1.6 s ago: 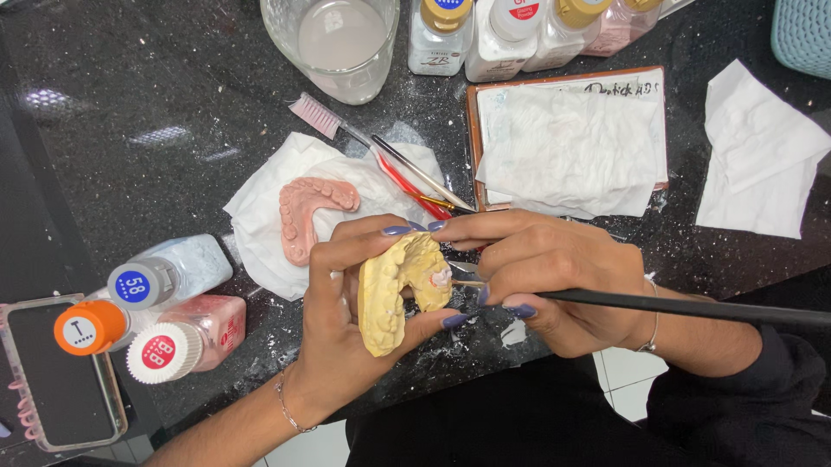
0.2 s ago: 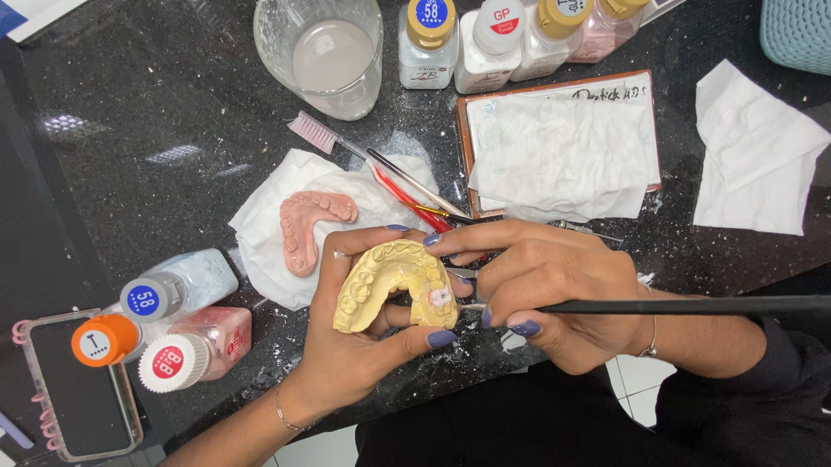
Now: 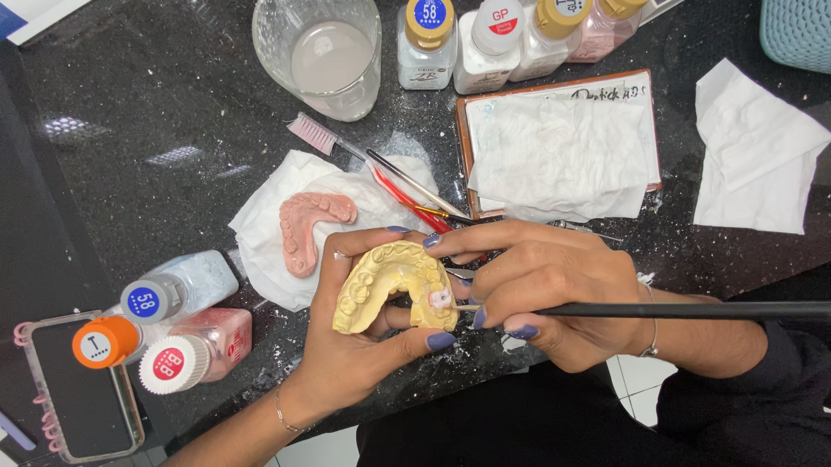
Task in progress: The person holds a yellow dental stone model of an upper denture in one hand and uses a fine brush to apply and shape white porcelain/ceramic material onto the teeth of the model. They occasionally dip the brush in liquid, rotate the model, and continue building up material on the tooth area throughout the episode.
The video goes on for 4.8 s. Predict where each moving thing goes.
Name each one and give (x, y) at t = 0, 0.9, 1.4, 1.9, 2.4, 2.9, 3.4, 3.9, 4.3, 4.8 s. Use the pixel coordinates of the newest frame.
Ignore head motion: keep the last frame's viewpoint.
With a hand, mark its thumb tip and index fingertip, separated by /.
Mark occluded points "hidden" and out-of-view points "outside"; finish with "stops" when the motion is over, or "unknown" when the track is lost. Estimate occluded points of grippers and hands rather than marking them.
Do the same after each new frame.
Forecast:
yellow dental stone model: (393, 279) (394, 275) (399, 255) (403, 261) (413, 268) (414, 269) stops
fine brush with long black handle: (656, 310) (662, 301) (679, 204) (641, 265) (600, 361) (598, 360) (598, 366) (601, 368) (589, 369) (585, 370)
left hand: (439, 331)/(402, 241) (436, 321)/(395, 240) (341, 251)/(395, 192) (343, 240)/(409, 203) (370, 273)/(406, 217) (374, 275)/(408, 220) (376, 276)/(409, 221) (377, 276)/(409, 223) (377, 278)/(413, 222) (377, 279)/(417, 223)
right hand: (508, 325)/(487, 307) (515, 314)/(494, 302) (573, 195)/(584, 171) (550, 233)/(559, 211) (572, 390)/(549, 320) (559, 398)/(536, 325) (552, 397)/(535, 328) (549, 393)/(534, 325) (543, 402)/(530, 334) (536, 398)/(524, 332)

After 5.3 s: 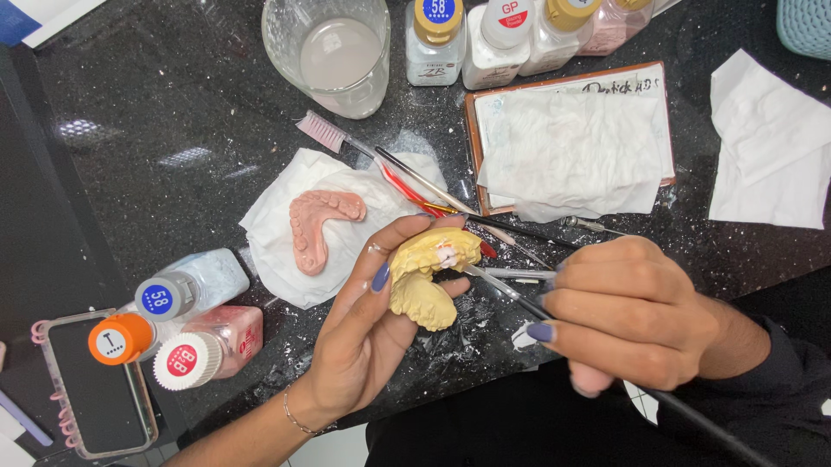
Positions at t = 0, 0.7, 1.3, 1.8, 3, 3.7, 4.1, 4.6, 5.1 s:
yellow dental stone model: (428, 271) (436, 326) (437, 330) (437, 329) (414, 287) (424, 313) stops
fine brush with long black handle: (615, 365) (671, 329) (658, 363) (659, 358) (647, 244) (659, 326) stops
left hand: (385, 273)/(427, 218) (417, 360)/(435, 254) (419, 364)/(435, 267) (420, 362)/(436, 267) (359, 251)/(433, 230) (434, 343)/(415, 282) stops
right hand: (570, 392)/(550, 325) (683, 362)/(605, 329) (642, 398)/(571, 355) (640, 403)/(568, 354) (586, 246)/(583, 219) (602, 343)/(562, 327) (568, 342)/(547, 329) (570, 340)/(547, 334) (566, 340)/(549, 337)

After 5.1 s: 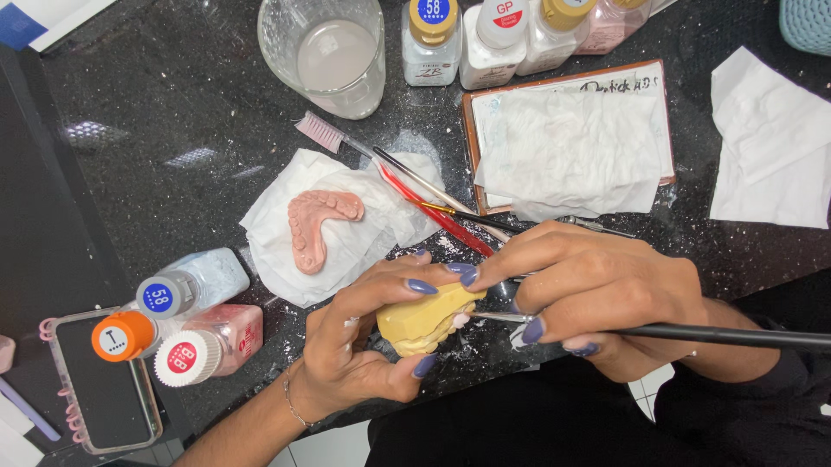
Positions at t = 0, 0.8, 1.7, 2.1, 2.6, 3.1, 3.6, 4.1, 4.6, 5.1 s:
yellow dental stone model: (426, 317) (423, 308) (415, 293) (409, 297) (402, 301) (397, 289) (403, 272) (415, 254) (415, 251) (398, 243)
fine brush with long black handle: (656, 331) (657, 329) (661, 310) (522, 274) (519, 286) (514, 279) (515, 282) (532, 259) (539, 260) (563, 263)
left hand: (434, 346)/(414, 286) (424, 343)/(410, 270) (409, 330)/(398, 262) (429, 348)/(381, 278) (431, 343)/(392, 289) (409, 327)/(377, 258) (387, 299)/(384, 235) (375, 247)/(410, 194) (415, 284)/(415, 194) (345, 232)/(418, 225)
right hand: (561, 340)/(545, 336) (555, 343)/(535, 334) (568, 314)/(541, 301) (474, 292)/(488, 265) (473, 282)/(490, 272) (458, 296)/(492, 271) (459, 290)/(493, 267) (472, 235)/(486, 214) (479, 235)/(493, 215) (504, 235)/(509, 210)

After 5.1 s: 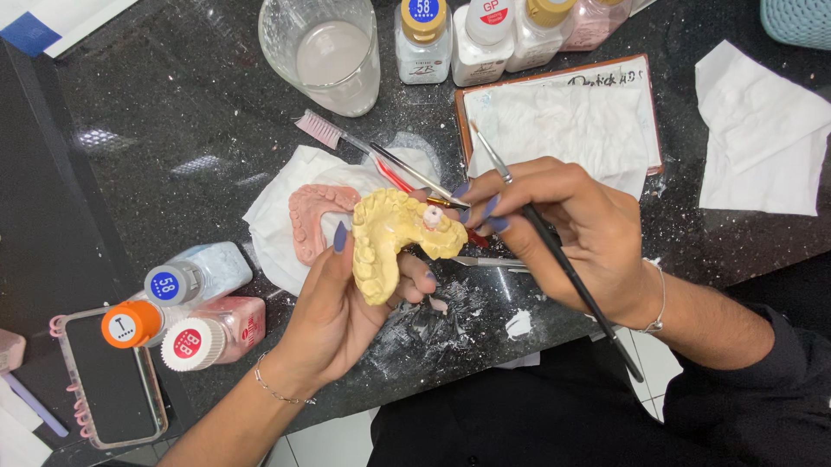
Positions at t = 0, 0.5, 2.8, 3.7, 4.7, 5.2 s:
yellow dental stone model: (396, 236) (403, 274) (464, 309) (453, 298) (405, 256) (392, 269)
fine brush with long black handle: (554, 249) (641, 298) hidden (775, 211) (627, 310) (619, 360)
left hand: (344, 225)/(416, 220) (366, 245)/(442, 223) (447, 258)/(533, 296) (438, 252)/(519, 284) (338, 228)/(436, 216) (315, 266)/(416, 232)
right hand: (497, 224)/(501, 199) (551, 301)/(528, 272) unknown

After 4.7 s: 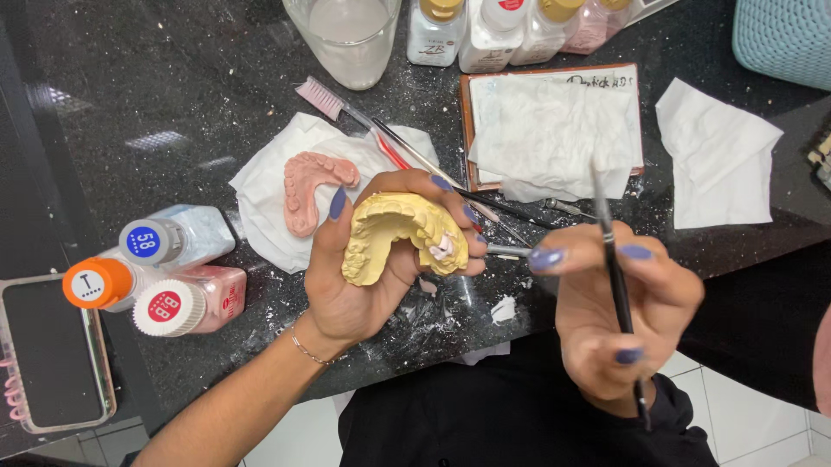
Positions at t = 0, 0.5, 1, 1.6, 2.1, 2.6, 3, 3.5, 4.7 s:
yellow dental stone model: (403, 231) (393, 240) (394, 245) stops
fine brush with long black handle: (618, 288) (610, 334) (572, 335) (561, 336) (555, 339) (553, 339) (551, 338) (549, 339) (542, 341)
left hand: (338, 196)/(435, 195) (319, 228)/(416, 208) (332, 248)/(414, 218) stops
right hand: (615, 344)/(610, 282) (554, 324)/(562, 288) (523, 324)/(544, 289) (510, 326)/(530, 289) (499, 329)/(526, 292) (495, 331)/(526, 295) (493, 324)/(517, 288) (502, 330)/(527, 295) (486, 329)/(513, 294)

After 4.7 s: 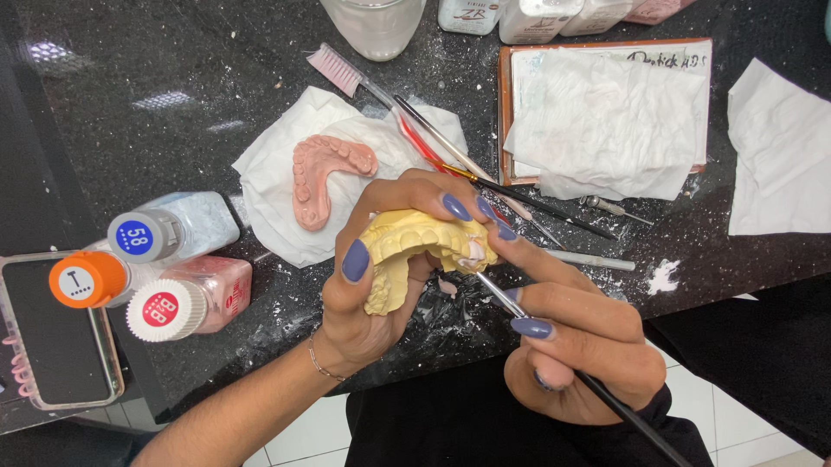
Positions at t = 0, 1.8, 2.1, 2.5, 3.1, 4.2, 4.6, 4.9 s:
yellow dental stone model: (419, 250) (478, 259) (476, 272) (474, 270) (461, 262) (473, 293) (476, 295) (483, 300)
fine brush with long black handle: (580, 370) hidden (690, 44) (754, 82) (811, 251) (701, 368) (695, 390) (695, 393)
folded white tissue: (782, 152) (782, 152) (782, 152) (782, 152) (755, 179) (730, 209) stops
left hand: (351, 252)/(438, 220) (444, 207)/(526, 231) (448, 220)/(527, 253) (448, 222)/(525, 249) (431, 213)/(511, 242) (442, 215)/(510, 275) (448, 219)/(510, 276) (458, 224)/(518, 283)

